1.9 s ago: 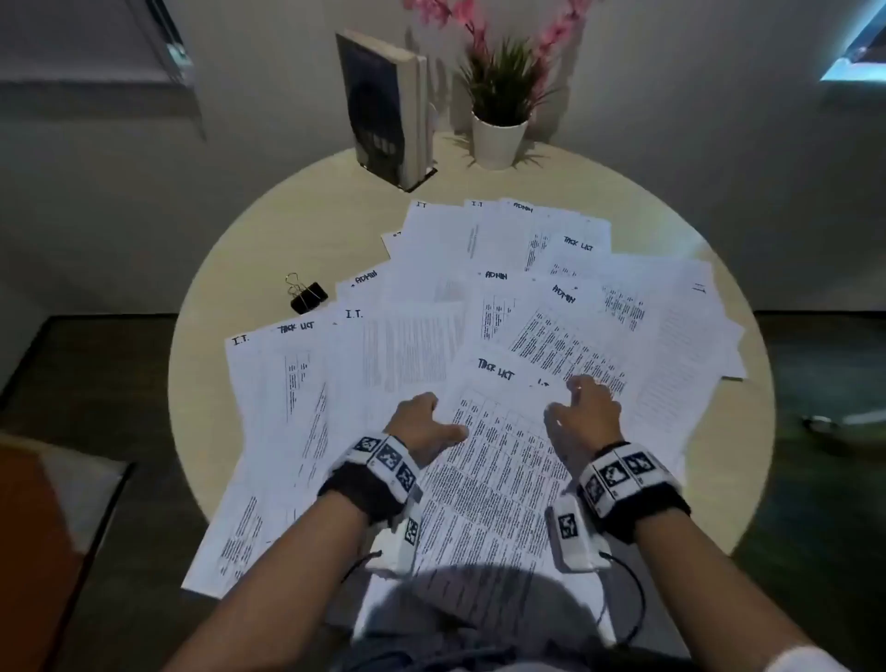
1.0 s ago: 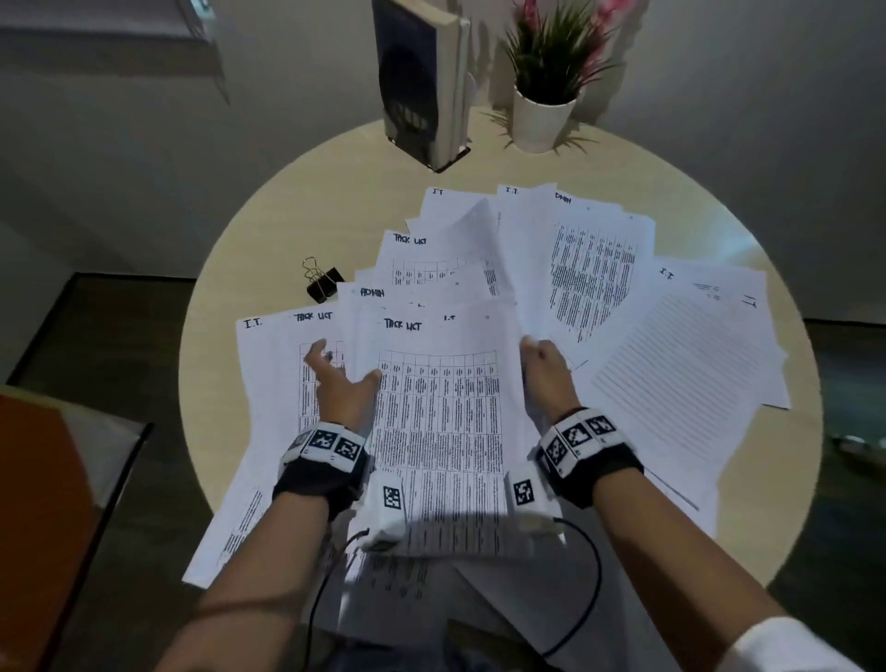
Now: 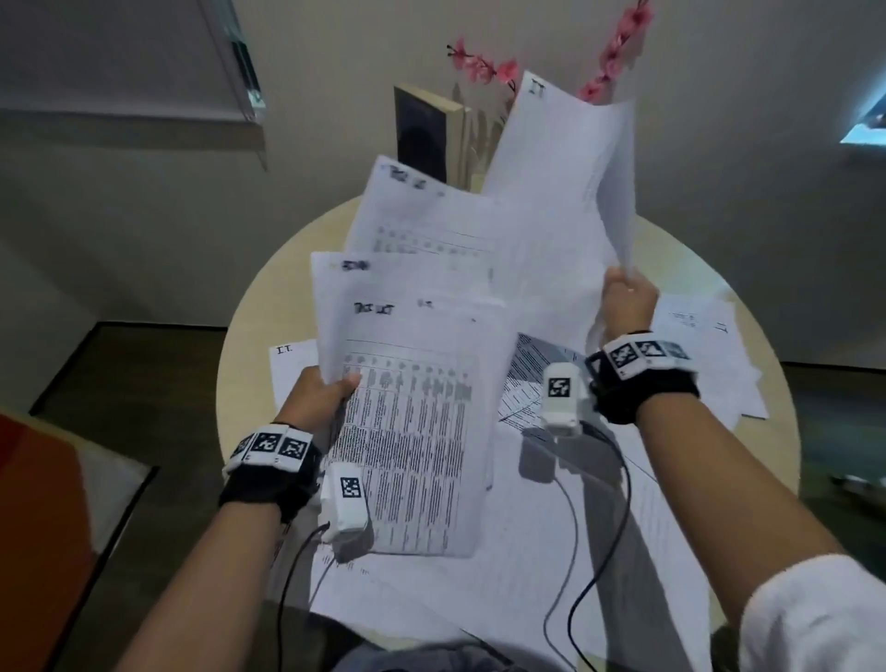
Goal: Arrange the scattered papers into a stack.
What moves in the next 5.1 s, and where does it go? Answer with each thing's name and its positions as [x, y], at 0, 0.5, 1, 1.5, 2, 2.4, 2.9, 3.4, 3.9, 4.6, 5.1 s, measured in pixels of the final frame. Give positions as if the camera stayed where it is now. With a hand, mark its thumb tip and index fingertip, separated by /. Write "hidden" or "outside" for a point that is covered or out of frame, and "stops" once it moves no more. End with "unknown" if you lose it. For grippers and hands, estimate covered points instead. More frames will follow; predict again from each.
stack of white printed papers: [413, 416] [407, 243] [482, 437] [600, 271] [502, 419] [434, 454] [387, 435] [488, 331] [484, 379] [468, 324] [468, 356]
left hand: [359, 372]/[353, 383] [363, 277]/[375, 283] [461, 415]/[422, 399] [421, 430]/[401, 436] [391, 344]/[397, 337] [333, 405]/[288, 433] [319, 391]/[268, 430] [427, 325]/[414, 317] [440, 361]/[428, 328] [423, 315]/[424, 316] [416, 383]/[406, 380]
right hand: [607, 273]/[599, 273] [557, 416]/[558, 425] [529, 412]/[534, 416] [683, 273]/[676, 277] [545, 363]/[559, 382] [501, 432]/[493, 432] [440, 412]/[447, 370] [555, 342]/[566, 349] [541, 374]/[577, 340] [523, 343]/[524, 341] [518, 338]/[520, 336]

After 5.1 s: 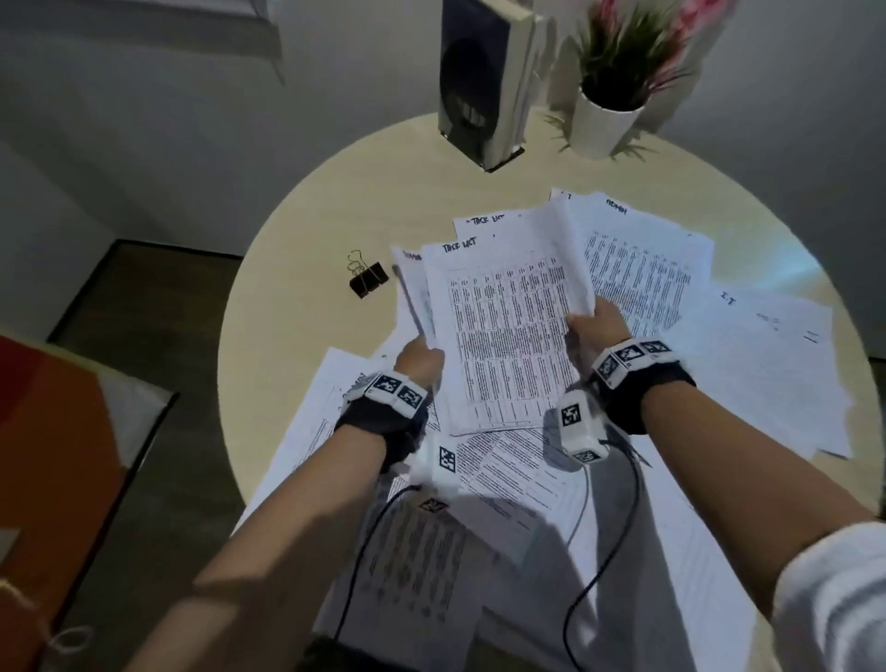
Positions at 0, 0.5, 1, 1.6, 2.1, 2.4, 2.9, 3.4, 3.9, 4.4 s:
stack of white printed papers: [505, 333] [500, 407] [450, 419] [368, 260] [506, 307] [504, 283] [379, 409] [530, 423] [524, 397] [451, 354]
left hand: [440, 360]/[428, 349] [385, 365]/[402, 361] [340, 371]/[305, 418] [294, 246]/[270, 213] [430, 307]/[412, 245] [434, 275]/[427, 246] [295, 348]/[295, 340] [466, 404]/[412, 349] [400, 352]/[382, 332] [418, 345]/[394, 324]
right hand: [570, 318]/[572, 313] [572, 347]/[568, 349] [531, 411]/[523, 398] [463, 412]/[504, 383] [574, 328]/[612, 259] [553, 313]/[560, 303] [443, 417]/[440, 397] [547, 516]/[560, 446] [610, 381]/[638, 385] [483, 367]/[493, 353]

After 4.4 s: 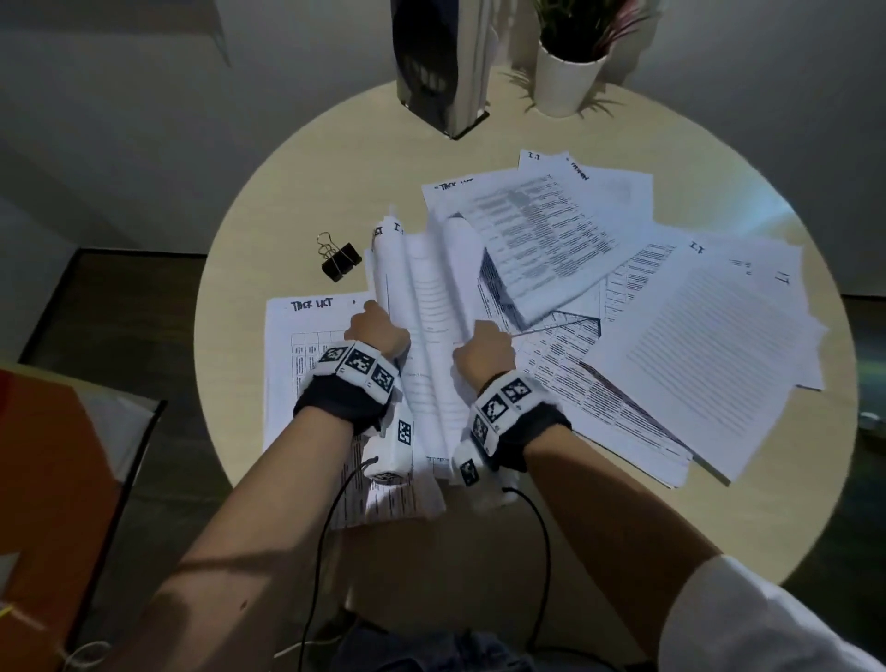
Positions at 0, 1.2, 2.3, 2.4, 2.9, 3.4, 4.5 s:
stack of white printed papers: [432, 339] [555, 243] [574, 53] outside [556, 160] [558, 140] [368, 393]
left hand: [399, 334]/[373, 317] [520, 216]/[479, 238] [500, 46]/[475, 24] outside [529, 152]/[487, 130] [511, 167]/[472, 101] [296, 366]/[229, 364]
right hand: [464, 348]/[472, 334] [586, 257]/[617, 263] [587, 197]/[607, 183] [615, 139]/[630, 105] [588, 192]/[615, 164] [621, 187]/[681, 141] [435, 389]/[443, 383]

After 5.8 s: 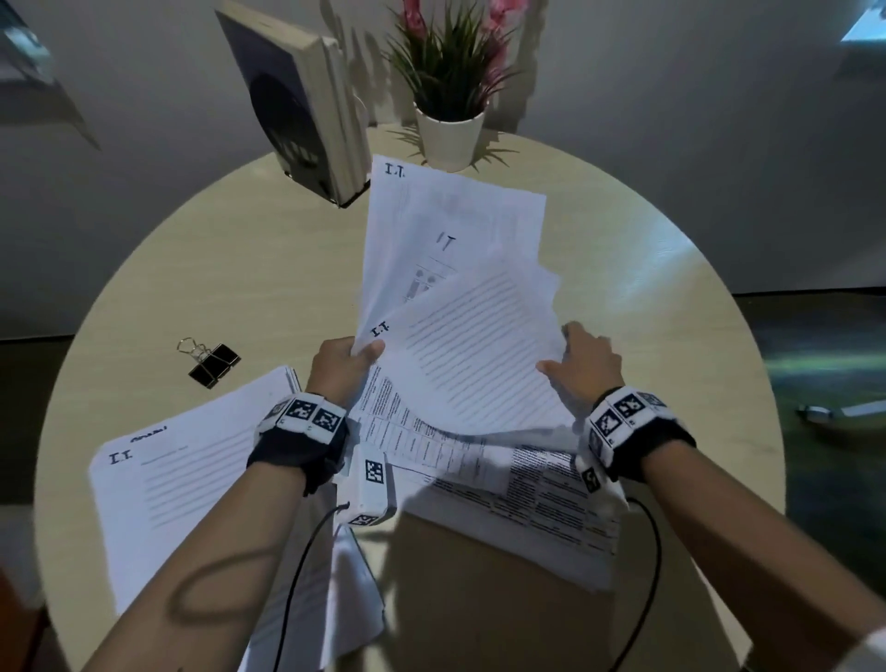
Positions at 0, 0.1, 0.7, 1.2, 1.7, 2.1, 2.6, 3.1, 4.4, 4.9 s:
stack of white printed papers: [464, 346] [456, 350] [361, 157] [475, 408] [488, 381] [470, 406] [460, 410] [466, 445] [460, 399] [220, 516]
left hand: [380, 341]/[366, 364] [363, 332]/[353, 364] [228, 176]/[248, 200] [404, 414]/[389, 421] [419, 395]/[395, 414] [383, 398]/[372, 404] [372, 422]/[370, 427] [389, 433]/[363, 446] [381, 373]/[371, 343] [67, 483]/[101, 470]
right hand: [538, 362]/[557, 351] [553, 370]/[566, 379] [582, 421]/[586, 419] [557, 364]/[535, 399] [561, 396]/[560, 365] [584, 470]/[573, 479] [545, 475]/[544, 459] [743, 328]/[720, 351] [573, 376]/[601, 352] [324, 492]/[327, 487]

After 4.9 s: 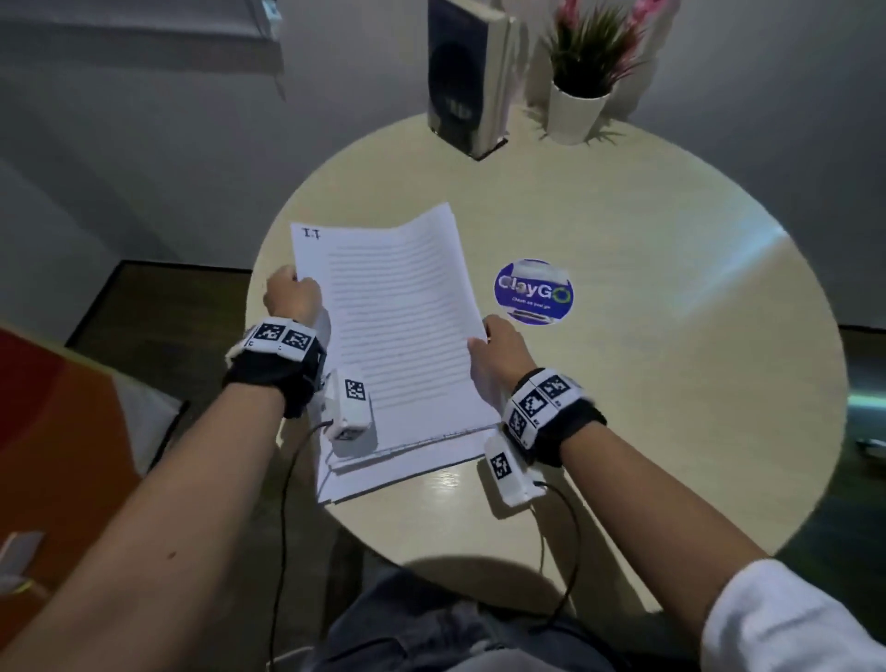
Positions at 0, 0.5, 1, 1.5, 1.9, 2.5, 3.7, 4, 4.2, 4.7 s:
stack of white printed papers: [395, 339] [434, 315] [539, 279] [551, 255] [566, 248] [566, 224] [591, 197] [580, 101] [552, 91] [585, 218]
left hand: [304, 290]/[321, 290] [367, 301]/[366, 292] [480, 249]/[472, 212] [508, 271]/[494, 244] [502, 247]/[506, 210] [475, 180]/[492, 138] [536, 142]/[553, 152] [501, 147]/[453, 192] [494, 160]/[485, 159] [533, 188]/[519, 162]
right hand: [471, 337]/[471, 337] [510, 328]/[510, 316] [598, 273]/[629, 252] [582, 286]/[600, 270] [596, 264]/[615, 240] [644, 194]/[644, 158] [641, 136]/[618, 110] [671, 160]/[682, 153] [642, 200]/[657, 182] [629, 218]/[646, 195]

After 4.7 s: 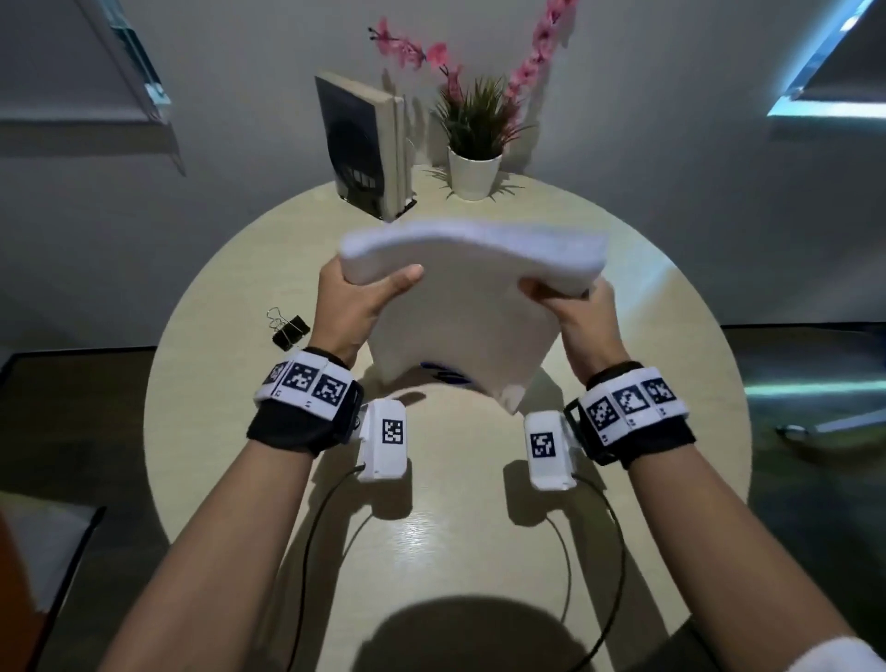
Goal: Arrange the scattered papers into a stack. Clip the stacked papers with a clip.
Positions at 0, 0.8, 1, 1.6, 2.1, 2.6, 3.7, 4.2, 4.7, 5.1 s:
stack of white printed papers: [468, 305] [474, 295] [479, 273] [458, 337] [454, 410] [447, 408] [447, 408] [452, 415] stops
black binder clip: [289, 331] [289, 331] [289, 331] [289, 331] [289, 331] [289, 331] [424, 321] [435, 351] [433, 317] [431, 326]
left hand: [422, 271]/[404, 249] [409, 334]/[393, 342] [403, 275]/[391, 284] [378, 315]/[349, 319] [375, 391]/[386, 386] [304, 332]/[256, 336] [432, 323]/[414, 286] [400, 324]/[377, 338] [398, 330]/[393, 339] [388, 338]/[390, 323]
right hand: [519, 289]/[532, 264] [531, 303]/[531, 288] [541, 263]/[623, 192] [521, 346]/[519, 352] [518, 439]/[528, 408] [440, 363]/[431, 334] [433, 316]/[436, 307] [443, 350]/[450, 348] [434, 308]/[433, 300] [428, 317]/[427, 312]

